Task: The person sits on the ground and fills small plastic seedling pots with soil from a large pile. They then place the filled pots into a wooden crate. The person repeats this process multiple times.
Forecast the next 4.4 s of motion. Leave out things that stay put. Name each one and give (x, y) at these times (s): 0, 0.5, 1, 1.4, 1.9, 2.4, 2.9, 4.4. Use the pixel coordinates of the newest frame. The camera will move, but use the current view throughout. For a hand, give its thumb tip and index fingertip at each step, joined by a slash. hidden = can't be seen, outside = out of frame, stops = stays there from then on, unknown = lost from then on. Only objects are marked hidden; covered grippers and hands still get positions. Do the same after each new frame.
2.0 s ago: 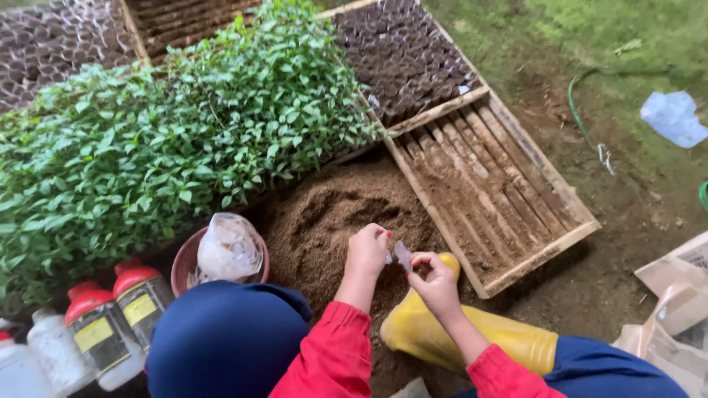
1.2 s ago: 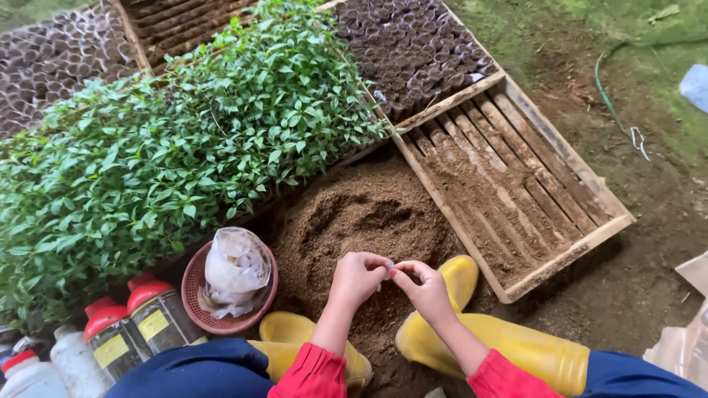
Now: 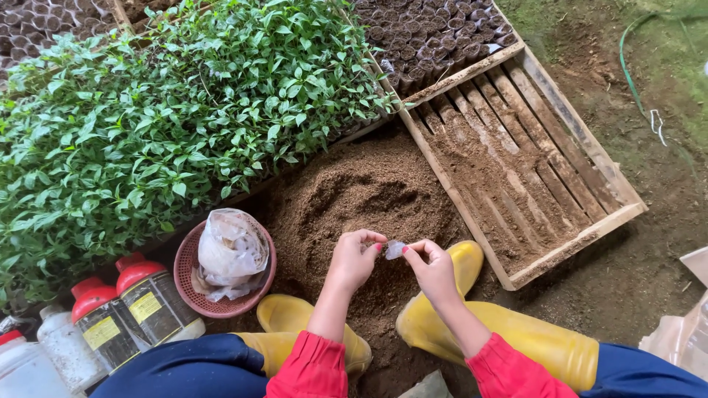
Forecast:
small clear plastic seedling pot: (394, 250) (394, 249) (394, 250) (389, 244) (371, 239) (377, 238) (377, 242) (375, 235)
left hand: (380, 250)/(386, 244) (386, 253)/(385, 250) (379, 252)/(387, 255) (381, 247)/(384, 246) (365, 248)/(367, 239) (368, 246)/(374, 239) (373, 251)/(377, 235) (379, 249)/(378, 226)
right hand: (406, 252)/(405, 253) (404, 248)/(402, 252) (397, 255)/(400, 250) (395, 245)/(389, 243) (374, 253)/(378, 241) (385, 239)/(391, 221) (377, 253)/(378, 233) (400, 256)/(407, 233)

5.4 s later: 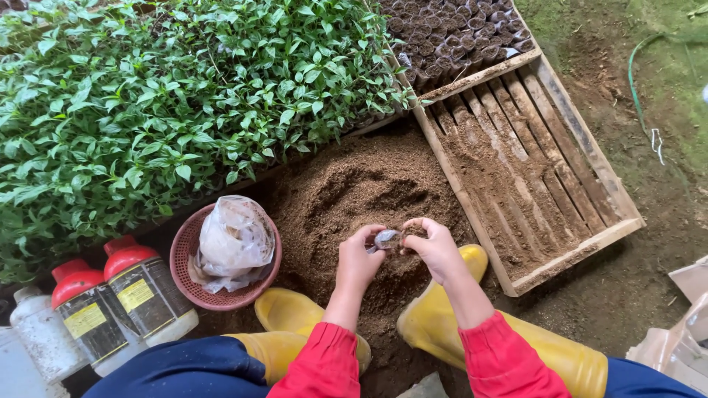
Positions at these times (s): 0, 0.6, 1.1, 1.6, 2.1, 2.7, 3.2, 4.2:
right hand: (402, 243)/(402, 226) (400, 236)/(401, 225) (394, 253)/(384, 242) (392, 244)/(394, 236) (393, 250)/(398, 228) (404, 253)/(398, 236) (385, 245)/(394, 225) (388, 260)/(391, 238)

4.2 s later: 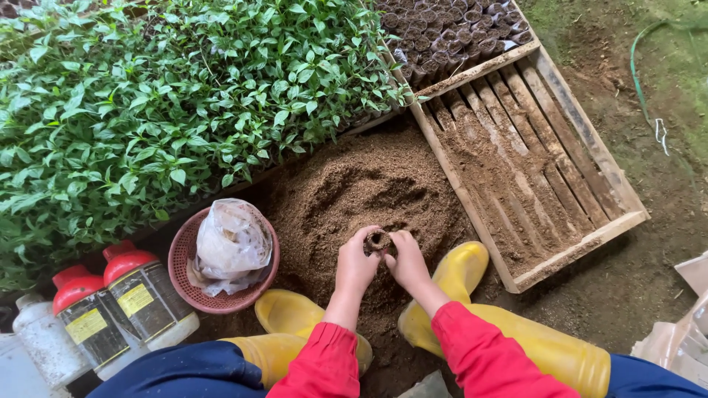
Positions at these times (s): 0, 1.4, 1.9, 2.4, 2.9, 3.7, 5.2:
small clear plastic seedling pot: (377, 241) (387, 253) (500, 243) (490, 255) (482, 259) (509, 266) (509, 266)
left hand: (380, 254)/(378, 230) (393, 263)/(388, 228) (413, 269)/(413, 233) (419, 267)/(421, 237) (420, 273)/(420, 243) (410, 251)/(416, 216) (394, 237)/(386, 224)
right hand: (386, 257)/(389, 235) (406, 267)/(385, 243) (510, 258)/(495, 239) (488, 257)/(484, 258) (499, 274)/(475, 250) (452, 250)/(448, 242) (413, 255)/(422, 237)

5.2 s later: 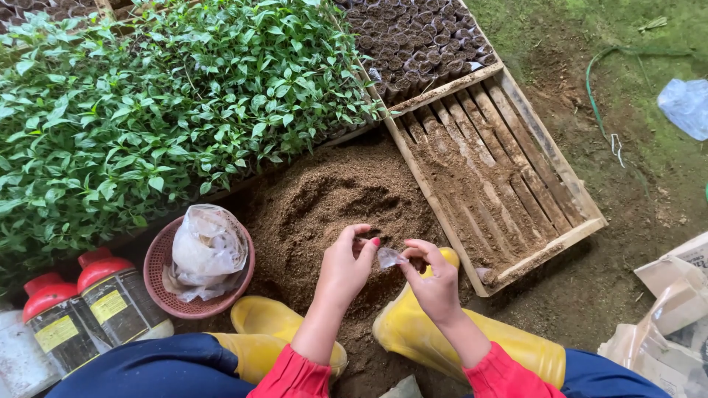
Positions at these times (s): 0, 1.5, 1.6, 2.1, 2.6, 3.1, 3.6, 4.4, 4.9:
small clear plastic seedling pot: (388, 258) (371, 244) (368, 246) (368, 249) (370, 247) (364, 246) (367, 248) (366, 250) (371, 247)
left hand: (378, 242)/(371, 230) (361, 245)/(363, 244) (364, 248)/(365, 245) (361, 254)/(369, 243) (362, 257)/(366, 241) (360, 256)/(368, 241) (364, 257)/(368, 238) (366, 256)/(367, 241) (370, 255)/(377, 238)
right hand: (397, 259)/(404, 242) (387, 252)/(387, 229) (382, 252)/(382, 229) (377, 261)/(372, 240) (384, 249)/(377, 230) (373, 242)/(372, 234) (367, 275)/(369, 265) (376, 259)/(369, 237) (378, 246)/(373, 233)

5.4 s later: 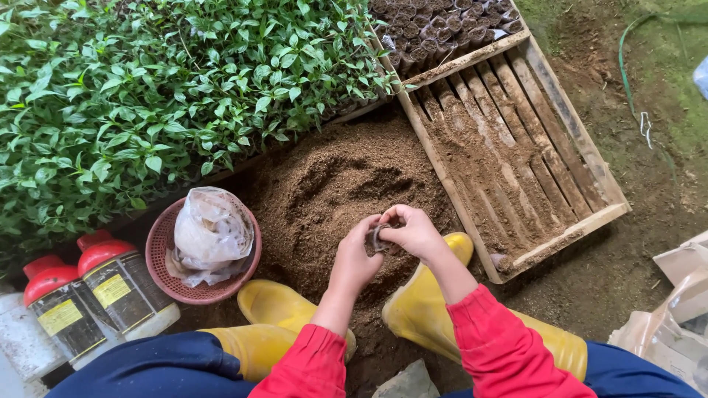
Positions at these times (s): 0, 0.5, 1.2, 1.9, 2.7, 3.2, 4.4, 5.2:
small clear plastic seedling pot: (378, 238) (376, 242) (374, 242) (376, 240) (374, 238) (371, 237) (472, 238) (476, 244)
left hand: (379, 255)/(381, 218) (385, 252)/(380, 235) (381, 251)/(378, 238) (383, 253)/(381, 230) (375, 252)/(374, 229) (374, 251)/(371, 225) (385, 283)/(393, 247) (275, 295)/(289, 260)
right hand: (377, 234)/(381, 221) (389, 256)/(394, 234) (389, 248)/(379, 235) (376, 244)/(379, 227) (388, 238)/(387, 227) (402, 248)/(370, 221) (484, 250)/(465, 237) (497, 256)/(468, 234)

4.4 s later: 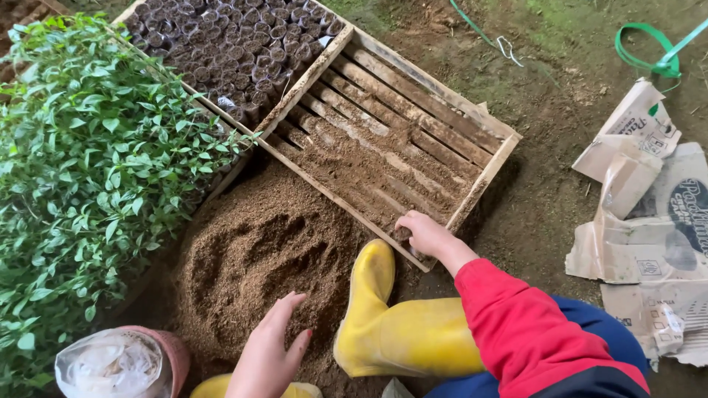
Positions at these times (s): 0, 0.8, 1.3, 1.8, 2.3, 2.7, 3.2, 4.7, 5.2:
small clear plastic seedling pot: (403, 233) (406, 239) (421, 246) stops
small clear plastic seedling pot: hidden hidden hidden hidden (121, 332) (196, 302) (201, 311) (279, 290) (279, 285)
left hand: (306, 339)/(302, 298) (226, 391)/(230, 348) (179, 357)/(176, 363) (82, 364)/(88, 344) (79, 361)/(93, 336) (164, 322)/(161, 297) (194, 317)/(199, 310) (280, 300)/(276, 290) (279, 298)/(278, 282)
right hand: (419, 239)/(398, 234) (429, 241)/(396, 232) (349, 265)/(346, 265) (180, 337)/(151, 338) (172, 329)/(146, 330) (221, 300)/(211, 292) (291, 287)/(280, 255) (275, 244)/(271, 264) (275, 281)/(281, 265)

